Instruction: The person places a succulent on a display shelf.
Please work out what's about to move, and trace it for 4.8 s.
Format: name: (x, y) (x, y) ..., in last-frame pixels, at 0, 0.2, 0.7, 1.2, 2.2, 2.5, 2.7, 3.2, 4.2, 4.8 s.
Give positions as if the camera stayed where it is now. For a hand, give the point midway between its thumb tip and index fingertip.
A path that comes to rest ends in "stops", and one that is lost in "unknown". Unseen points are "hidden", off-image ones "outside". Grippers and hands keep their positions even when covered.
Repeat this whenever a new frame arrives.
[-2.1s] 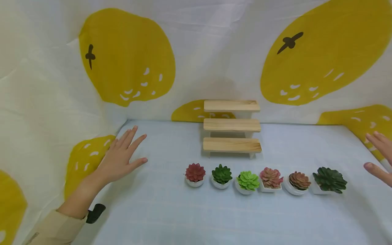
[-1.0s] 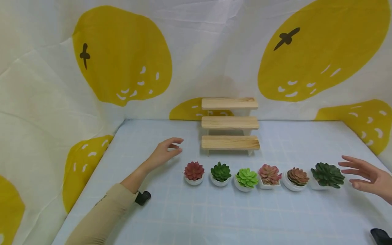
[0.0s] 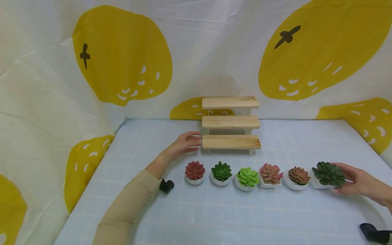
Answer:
large dark green succulent in square white pot: (327, 176) (327, 176) (327, 175) (327, 172) (332, 151) (326, 142) (320, 137) (303, 123) (278, 99) (257, 92)
right hand: (332, 179) (328, 178) (329, 180) (336, 174) (335, 156) (327, 147) (324, 142) (309, 127) (282, 101) (263, 93)

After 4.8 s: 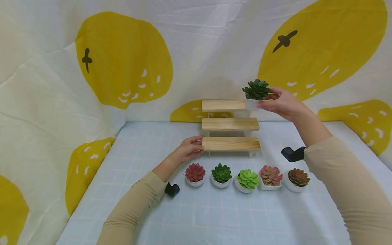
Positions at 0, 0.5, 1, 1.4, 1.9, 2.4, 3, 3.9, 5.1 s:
large dark green succulent in square white pot: (256, 94) (240, 95) (225, 95) (219, 94) stops
right hand: (262, 95) (248, 96) (232, 96) (225, 95) (225, 94) (226, 95) (236, 96) (248, 113) (290, 145)

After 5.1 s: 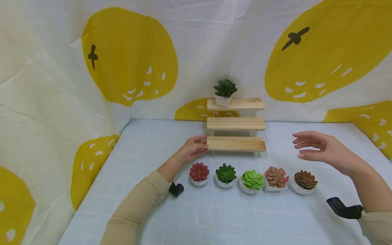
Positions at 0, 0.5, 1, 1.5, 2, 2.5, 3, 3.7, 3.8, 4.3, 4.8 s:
reddish-brown succulent in round ribbed white pot: (304, 182) (304, 182) (304, 182) (304, 182) (304, 182) (304, 181) (305, 181) (303, 173) (303, 171) (303, 158) (303, 142)
right hand: (299, 146) (308, 154) (312, 164) (313, 173) (307, 180) (305, 182) (306, 180) (305, 173) (305, 171) (305, 158) (306, 143)

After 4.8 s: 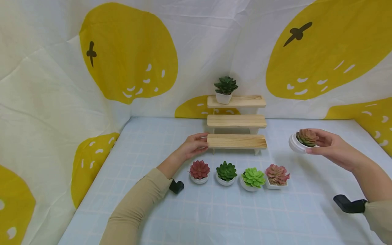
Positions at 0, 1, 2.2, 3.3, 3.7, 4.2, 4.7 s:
reddish-brown succulent in round ribbed white pot: (304, 140) (295, 118) (270, 100) (254, 95) (252, 93) stops
right hand: (308, 141) (296, 117) (270, 99) (254, 92) (252, 91) (251, 90) (255, 89)

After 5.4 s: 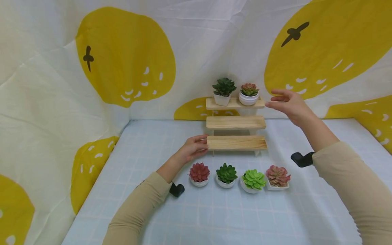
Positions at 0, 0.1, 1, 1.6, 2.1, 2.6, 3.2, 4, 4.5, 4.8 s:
pink succulent in square white pot: (278, 178) (278, 178) (278, 178) (278, 178) (278, 178) (278, 178) (277, 177) (278, 177) (279, 174) (279, 169)
right hand: (269, 95) (270, 97) (280, 123) (289, 147) (289, 163) (287, 173) (281, 180) (281, 181) (282, 177) (282, 172)

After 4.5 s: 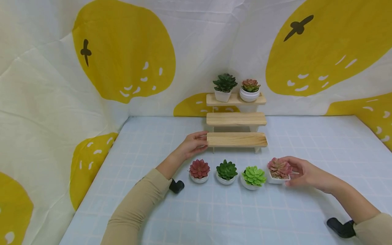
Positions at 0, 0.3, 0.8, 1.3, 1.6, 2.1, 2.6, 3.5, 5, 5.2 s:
pink succulent in square white pot: (279, 171) (280, 167) (279, 160) (280, 152) (278, 147) (275, 139) (268, 131) (248, 120) (228, 111) (228, 110)
right hand: (282, 174) (283, 169) (284, 162) (285, 154) (284, 150) (280, 142) (273, 136) (251, 124) (232, 114) (231, 113)

